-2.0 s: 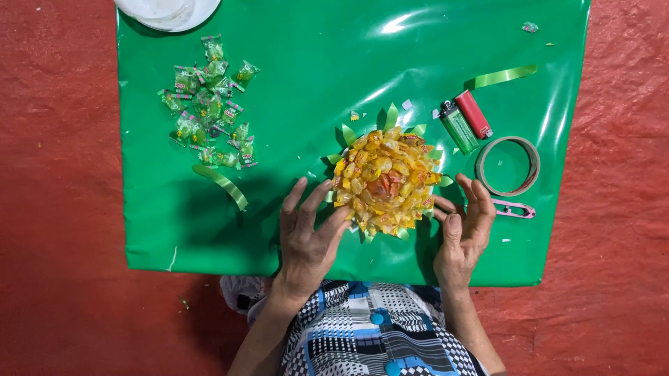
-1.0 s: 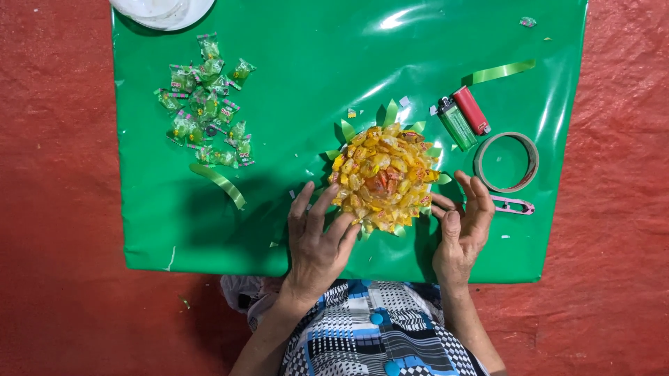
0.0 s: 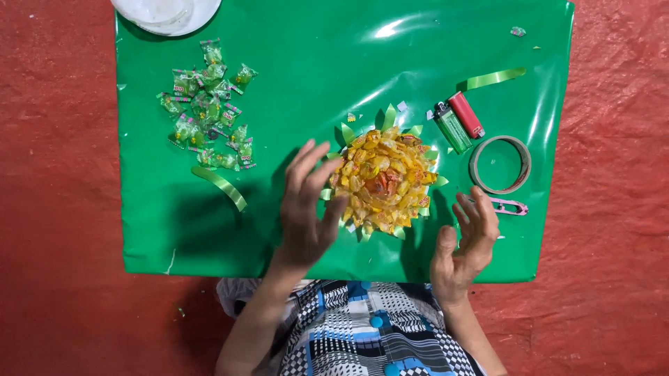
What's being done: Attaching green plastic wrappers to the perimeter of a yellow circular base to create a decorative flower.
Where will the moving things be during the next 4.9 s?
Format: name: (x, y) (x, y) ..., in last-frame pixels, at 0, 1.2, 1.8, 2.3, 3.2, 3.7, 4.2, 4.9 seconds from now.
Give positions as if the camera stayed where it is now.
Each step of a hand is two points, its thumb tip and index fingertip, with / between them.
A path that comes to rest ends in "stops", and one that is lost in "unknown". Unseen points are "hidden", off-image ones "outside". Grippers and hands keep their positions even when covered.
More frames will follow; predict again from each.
left hand: (348, 198)/(343, 160) (410, 174)/(400, 135) (353, 142)/(389, 115) (376, 228)/(352, 159) (349, 213)/(318, 132) (308, 159)/(310, 123) (308, 172)/(301, 130) (298, 227)/(291, 183)
right hand: (446, 227)/(481, 197) (393, 175)/(401, 140) (435, 188)/(429, 143) (397, 229)/(439, 185) (432, 234)/(461, 182) (469, 223)/(475, 183) (461, 205)/(463, 168) (418, 150)/(412, 141)

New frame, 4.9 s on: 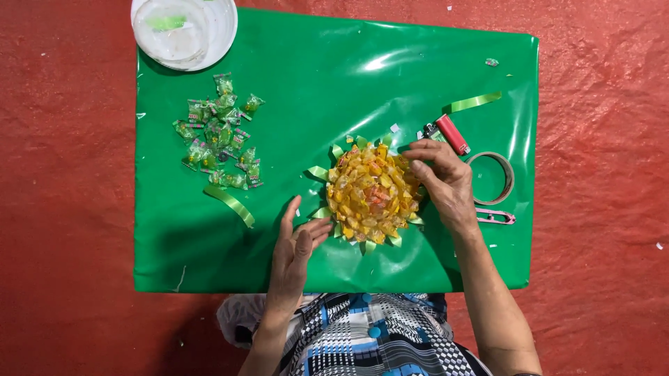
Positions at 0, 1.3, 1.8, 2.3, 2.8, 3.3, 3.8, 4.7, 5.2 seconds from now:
left hand: (306, 235)/(297, 198) (334, 161)/(341, 149) (348, 149)/(346, 152) (342, 155)/(338, 159) (346, 149)/(345, 153) (344, 158)/(345, 155) (337, 164)/(340, 162) (316, 163)/(323, 152) (316, 164)/(308, 141)
right hand: (412, 164)/(407, 156) (435, 168)/(419, 151) (437, 165)/(415, 148) (432, 163)/(423, 141) (431, 164)/(424, 142) (431, 165)/(425, 143) (427, 166)/(422, 146) (432, 165)/(428, 145) (460, 231)/(466, 199)

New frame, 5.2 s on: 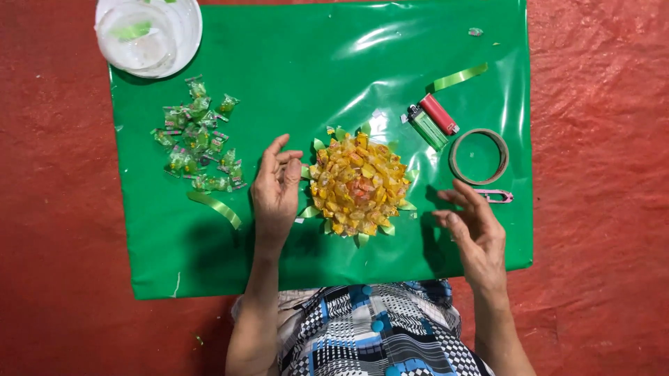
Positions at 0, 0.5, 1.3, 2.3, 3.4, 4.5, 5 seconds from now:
left hand: (293, 161)/(285, 138) (295, 169)/(293, 143) (284, 215)/(278, 188) (290, 218)/(286, 190) (360, 171)/(358, 164) (363, 173)/(360, 158) (362, 177)/(370, 157)
right hand: (450, 216)/(456, 182) (420, 229)/(434, 186) (417, 199)/(419, 171) (400, 203)/(399, 171) (409, 197)/(412, 167) stops

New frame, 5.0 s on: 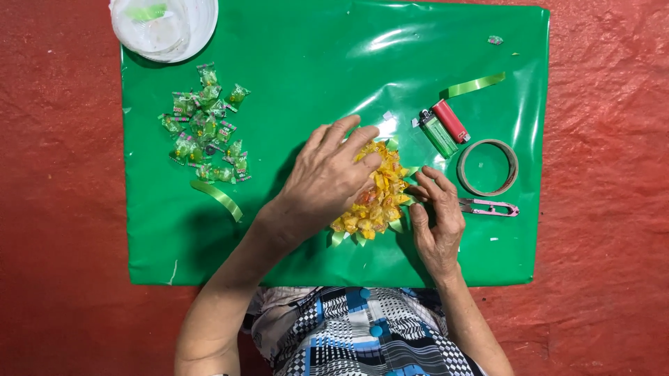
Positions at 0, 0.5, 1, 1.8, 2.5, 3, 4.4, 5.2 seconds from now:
left hand: (367, 180)/(377, 160) (369, 181)/(380, 156) (346, 193)/(340, 185) (357, 193)/(353, 183) (342, 189)/(350, 184) (331, 216)/(339, 211) (289, 215)/(289, 201) (288, 208)/(290, 196)
right hand: (414, 203)/(420, 173) (414, 204)/(420, 174) (404, 223)/(403, 201) (373, 219)/(368, 197) (382, 220)/(376, 200) (414, 228)/(416, 203) (419, 231)/(417, 212) (392, 218)/(384, 198)

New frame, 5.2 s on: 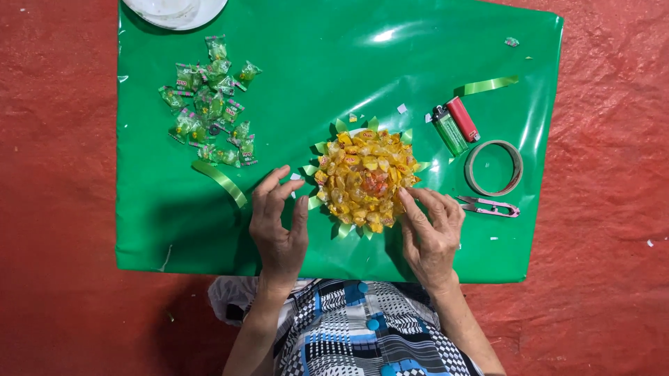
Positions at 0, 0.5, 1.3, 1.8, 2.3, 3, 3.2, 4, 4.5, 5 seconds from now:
yellow candy flower with green ribbon leaves: (369, 179) (369, 179) (364, 181) (375, 150) (374, 138) (373, 120) (380, 138) (370, 165) (379, 172) (379, 170)
left hand: (301, 196)/(303, 183) (299, 197)/(302, 185) (280, 183)/(275, 151) (286, 162)/(282, 132) (280, 112)/(284, 90) (259, 25)/(284, 22) (271, 80)/(287, 66) (286, 183)/(288, 157) (302, 218)/(300, 181) (287, 178)/(289, 151)
right hand: (403, 212)/(399, 192) (402, 220)/(405, 193) (440, 207)/(444, 172) (448, 161)/(455, 127) (462, 141)/(455, 107) (480, 179)/(479, 120) (494, 174)/(483, 122) (450, 151)/(441, 121) (458, 170)/(451, 139) (464, 174)/(455, 139)

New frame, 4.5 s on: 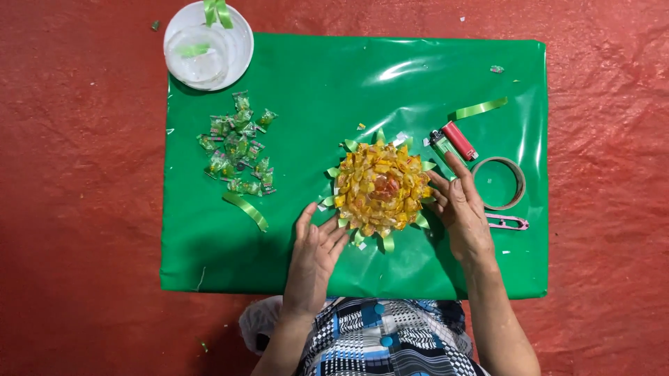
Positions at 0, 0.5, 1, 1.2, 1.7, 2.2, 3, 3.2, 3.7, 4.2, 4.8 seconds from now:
left hand: (312, 230)/(313, 201) (301, 199)/(303, 177) (309, 208)/(301, 182) (316, 210)/(299, 183) (373, 206)/(366, 185) (388, 206)/(378, 181) (385, 189)/(377, 174) (384, 190)/(377, 175) (346, 202)/(342, 190) (366, 225)/(365, 214) (390, 218)/(392, 213)
right hand: (452, 181)/(448, 155) (459, 185)/(451, 155) (434, 196)/(445, 163) (434, 197)/(442, 166) (425, 203)/(434, 171) (394, 204)/(401, 175) (389, 192)/(392, 173) (410, 191)/(408, 170) (423, 216)/(422, 199) (409, 229)/(408, 213) (422, 220)/(424, 198)

